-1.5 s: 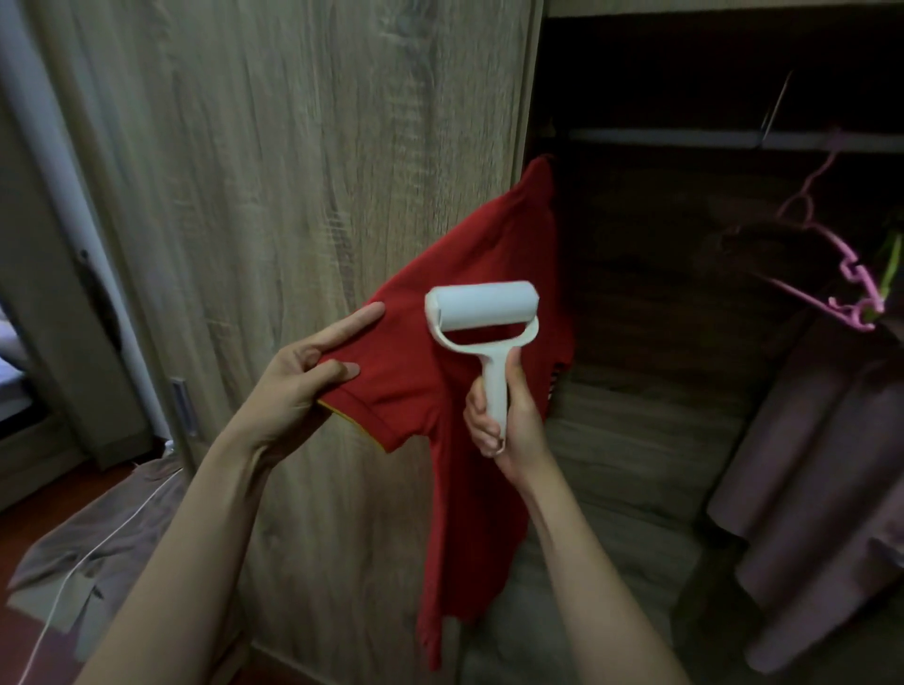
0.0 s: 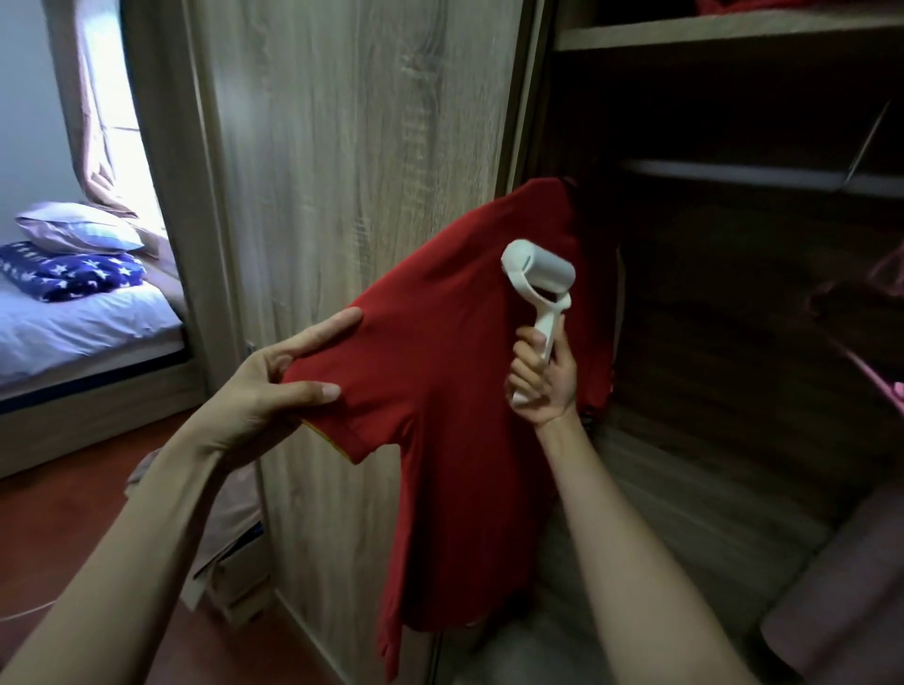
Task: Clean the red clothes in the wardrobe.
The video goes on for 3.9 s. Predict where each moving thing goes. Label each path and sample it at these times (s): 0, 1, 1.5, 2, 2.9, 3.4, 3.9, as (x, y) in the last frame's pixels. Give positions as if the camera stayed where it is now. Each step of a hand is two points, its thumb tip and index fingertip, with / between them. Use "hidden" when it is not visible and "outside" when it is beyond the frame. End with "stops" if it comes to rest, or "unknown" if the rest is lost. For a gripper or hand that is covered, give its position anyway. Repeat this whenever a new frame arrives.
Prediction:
white lint roller: (544, 295) (579, 260) (554, 293) (464, 351) (429, 413) (457, 400) (490, 443)
red polo shirt: (466, 395) (469, 392) (468, 389) (452, 387) (466, 381) (458, 380) (469, 375)
left hand: (340, 400)/(365, 321) (329, 395)/(359, 314) (326, 394)/(360, 316) (321, 397)/(354, 318) stops
right hand: (535, 322)/(514, 343) (572, 285)/(554, 300) (542, 325)/(512, 334) (476, 370)/(450, 405) (445, 418)/(422, 458) (472, 416)/(444, 446) (497, 463)/(470, 486)

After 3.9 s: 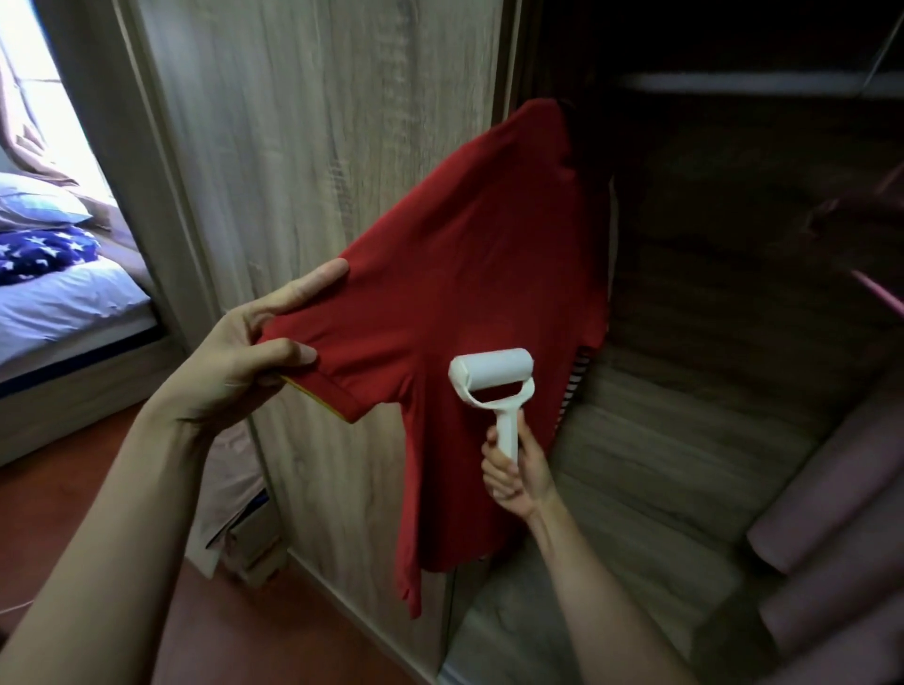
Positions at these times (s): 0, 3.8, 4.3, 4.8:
white lint roller: (499, 394) hidden (455, 320) (448, 294)
red polo shirt: (477, 325) (486, 316) (453, 362) (425, 347)

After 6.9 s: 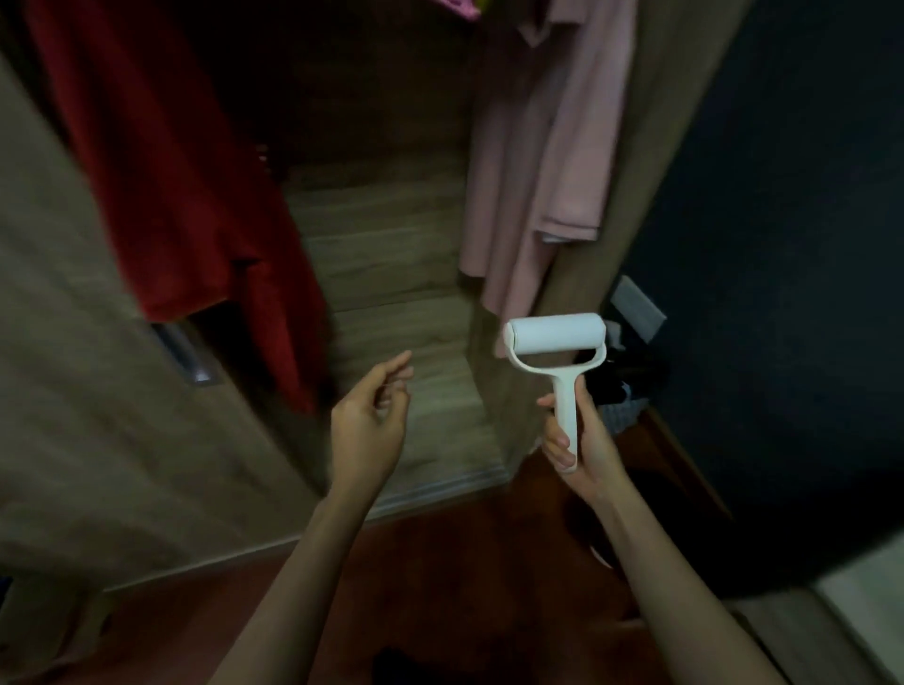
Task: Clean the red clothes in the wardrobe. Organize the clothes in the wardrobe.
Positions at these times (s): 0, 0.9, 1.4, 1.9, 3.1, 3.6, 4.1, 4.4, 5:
white lint roller: (561, 367) outside outside outside hidden hidden hidden hidden hidden
left hand: (400, 386)/(405, 355) outside outside outside outside unknown
right hand: (579, 382)/(539, 404) outside outside outside outside outside unknown

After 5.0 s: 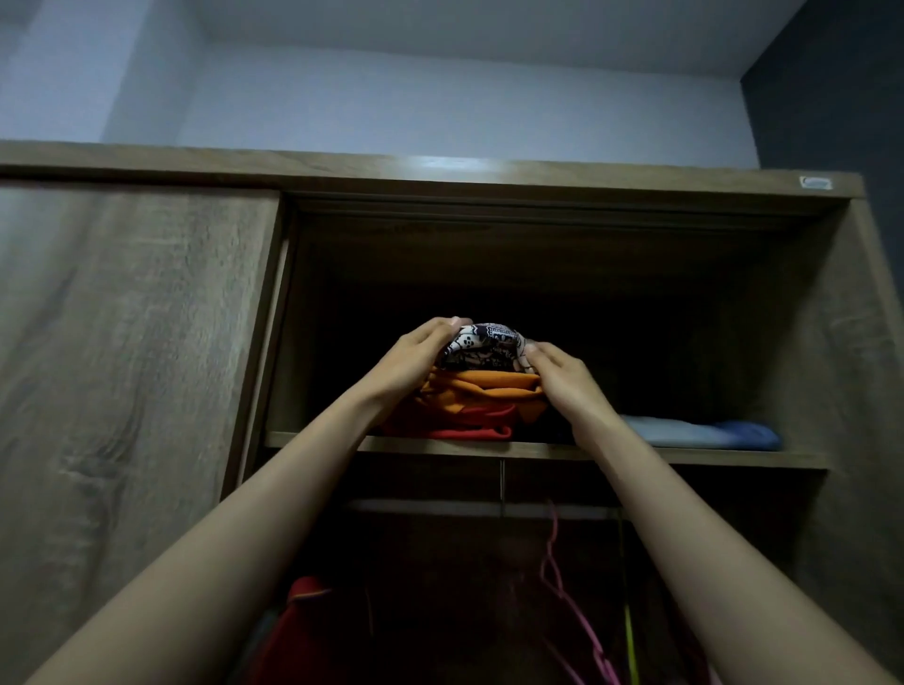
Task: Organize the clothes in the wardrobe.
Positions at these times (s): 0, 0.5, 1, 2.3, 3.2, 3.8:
black and white patterned garment: (487, 347) (500, 336) (496, 379) (527, 410) (662, 378) (661, 398)
left hand: (459, 318)/(477, 322) (461, 316)/(474, 308) (476, 361)/(473, 310) (519, 407)/(510, 324) (658, 383)/(651, 330) (670, 421)/(659, 372)
right hand: (529, 345)/(511, 344) (548, 339)/(535, 314) (531, 341)/(531, 329) (567, 396)/(603, 350) (698, 365)/(707, 333) (715, 415)/(702, 384)

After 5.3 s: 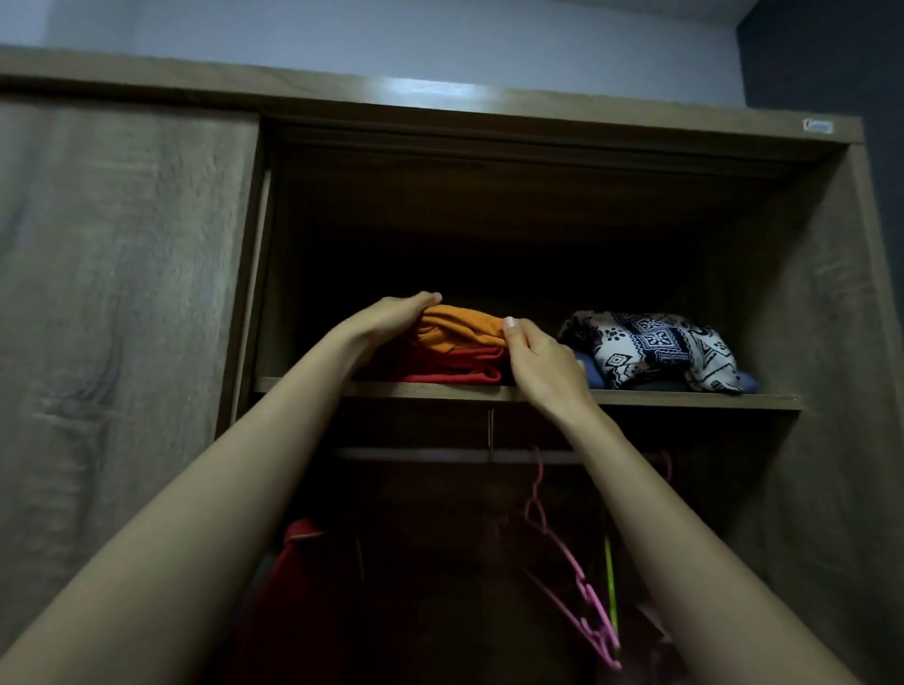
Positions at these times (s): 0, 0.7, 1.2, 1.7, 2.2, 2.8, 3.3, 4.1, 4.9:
orange T-shirt: (460, 331) (482, 304) (564, 437) outside outside outside outside outside outside
left hand: (441, 296)/(439, 325) (465, 294)/(464, 244) (627, 477)/(599, 392) outside outside outside outside outside outside
right hand: (515, 319)/(501, 325) (544, 323)/(540, 276) (741, 456)/(704, 409) outside outside outside outside outside outside

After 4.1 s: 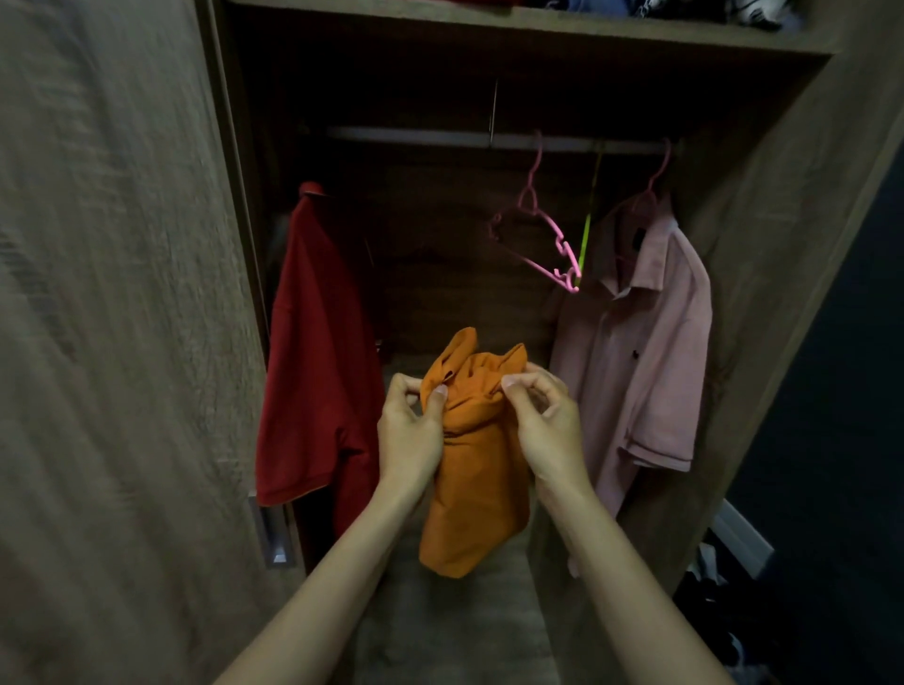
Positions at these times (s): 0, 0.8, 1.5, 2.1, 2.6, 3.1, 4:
orange T-shirt: (475, 452) (480, 499) (477, 475) (469, 502) (504, 553) (474, 504) (493, 480)
left hand: (439, 383)/(437, 394) (499, 442)/(492, 430) (479, 398)/(480, 408) (439, 368)/(446, 383) (468, 394)/(466, 379) (458, 360)/(460, 345) (422, 366)/(444, 290)
right hand: (504, 377)/(496, 386) (519, 359)/(514, 369) (514, 392)/(508, 400) (520, 371)/(509, 369) (543, 377)/(525, 381) (581, 337)/(561, 357) (569, 295)/(548, 309)

